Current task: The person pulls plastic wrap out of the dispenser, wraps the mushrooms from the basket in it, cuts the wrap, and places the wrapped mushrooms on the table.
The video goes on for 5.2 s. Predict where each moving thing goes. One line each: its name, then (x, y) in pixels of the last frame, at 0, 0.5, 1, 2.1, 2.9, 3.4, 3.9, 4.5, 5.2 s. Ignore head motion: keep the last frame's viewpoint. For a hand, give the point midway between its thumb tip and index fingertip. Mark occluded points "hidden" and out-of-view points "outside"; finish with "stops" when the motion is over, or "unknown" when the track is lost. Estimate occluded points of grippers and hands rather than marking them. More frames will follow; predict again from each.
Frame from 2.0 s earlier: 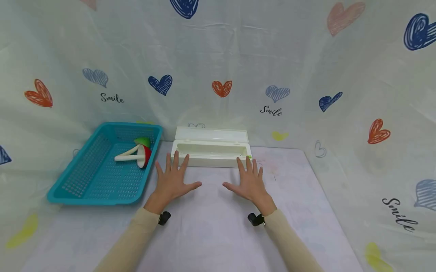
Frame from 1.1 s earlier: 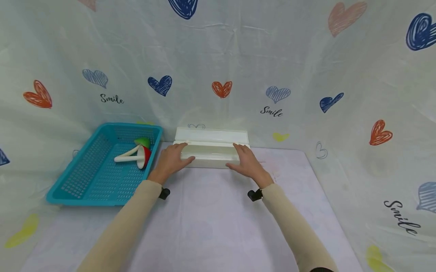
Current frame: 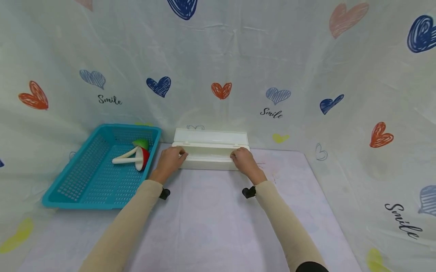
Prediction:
clear plastic wrap sheet: hidden hidden (209, 156) (211, 152) (211, 148) (212, 146) (210, 161) (209, 180) (210, 185)
left hand: (182, 154) (185, 158) (182, 159) (180, 151) (178, 145) (173, 142) (173, 167) (177, 199) (182, 206)
right hand: (229, 157) (229, 155) (233, 157) (237, 151) (240, 144) (243, 142) (244, 169) (240, 197) (235, 203)

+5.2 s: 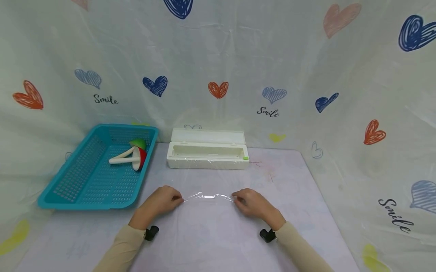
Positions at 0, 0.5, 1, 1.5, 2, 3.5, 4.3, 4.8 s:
red-capped toy mushroom: (134, 159) (134, 159) (134, 159) (134, 159) (135, 159) (127, 143) (169, 142) (200, 164)
left hand: (180, 205) (181, 197) (161, 166) (125, 145) (122, 149) (117, 147) (159, 147) (192, 168)
right hand: (232, 202) (228, 186) (227, 191) (227, 191) (227, 190) (229, 198) stops

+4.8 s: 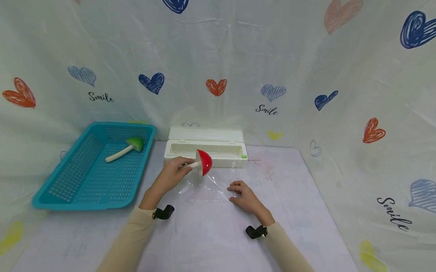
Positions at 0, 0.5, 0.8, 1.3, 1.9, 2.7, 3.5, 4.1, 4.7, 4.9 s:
red-capped toy mushroom: (198, 163) (213, 177) (213, 179) stops
clear plastic wrap sheet: (202, 187) (202, 187) (202, 187) (211, 187) (213, 188) (210, 184) (206, 178) (204, 175) (200, 184) (198, 184)
left hand: (190, 167) (207, 179) (208, 182) (207, 183) (208, 183) (209, 183) (208, 185) (207, 184) (181, 193) (175, 200)
right hand: (226, 196) (226, 196) (226, 197) (235, 196) (241, 201) (236, 179) (222, 174) (218, 180) stops

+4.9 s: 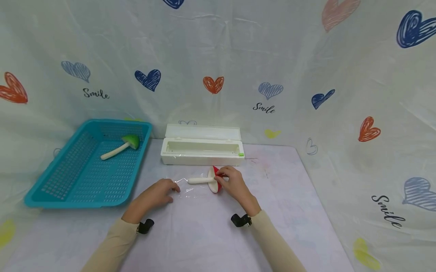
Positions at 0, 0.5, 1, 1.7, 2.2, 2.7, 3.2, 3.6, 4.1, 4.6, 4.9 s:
red-capped toy mushroom: (209, 180) (209, 179) (209, 179) (209, 179) (208, 178) (210, 174) (207, 172) (208, 173) (210, 168) (213, 161) (215, 155)
clear plastic wrap sheet: (195, 182) (193, 181) (193, 177) (196, 173) (200, 174) (202, 172) (199, 171) (198, 168) (199, 165) (202, 160) (204, 155)
left hand: (172, 199) (166, 204) (170, 187) (175, 169) (191, 182) (194, 180) (189, 179) (191, 176) (191, 173) (190, 166) (190, 160)
right hand: (213, 179) (213, 178) (212, 178) (211, 178) (211, 175) (217, 172) (212, 173) (209, 168) (210, 166) (212, 160) (213, 154)

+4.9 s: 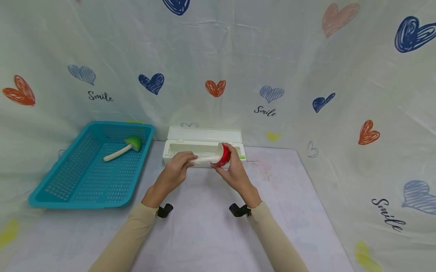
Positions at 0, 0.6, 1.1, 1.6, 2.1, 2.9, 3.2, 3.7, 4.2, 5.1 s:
red-capped toy mushroom: (217, 157) (220, 157) (214, 169) (209, 176) (205, 176) (209, 178) stops
clear plastic wrap sheet: (206, 156) (209, 157) (202, 166) (198, 171) (196, 174) (201, 176) stops
left hand: (192, 162) (192, 160) (192, 172) (192, 180) (191, 185) (193, 183) (194, 178) (212, 162) (236, 155) (240, 158)
right hand: (215, 156) (220, 157) (216, 169) (212, 173) (208, 173) (237, 160) stops

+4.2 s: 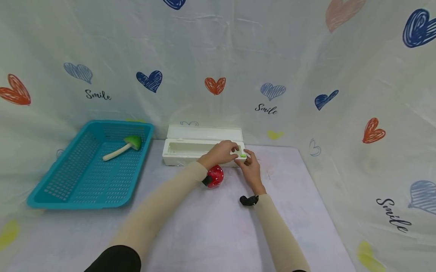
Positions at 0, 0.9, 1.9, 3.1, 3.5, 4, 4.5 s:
small green slide cutter: (243, 156) (241, 157) (219, 156) (208, 156) (206, 156) (193, 155) (189, 155)
left hand: (236, 154) (240, 157) (215, 157) (204, 158) (202, 157) (191, 155) (185, 154)

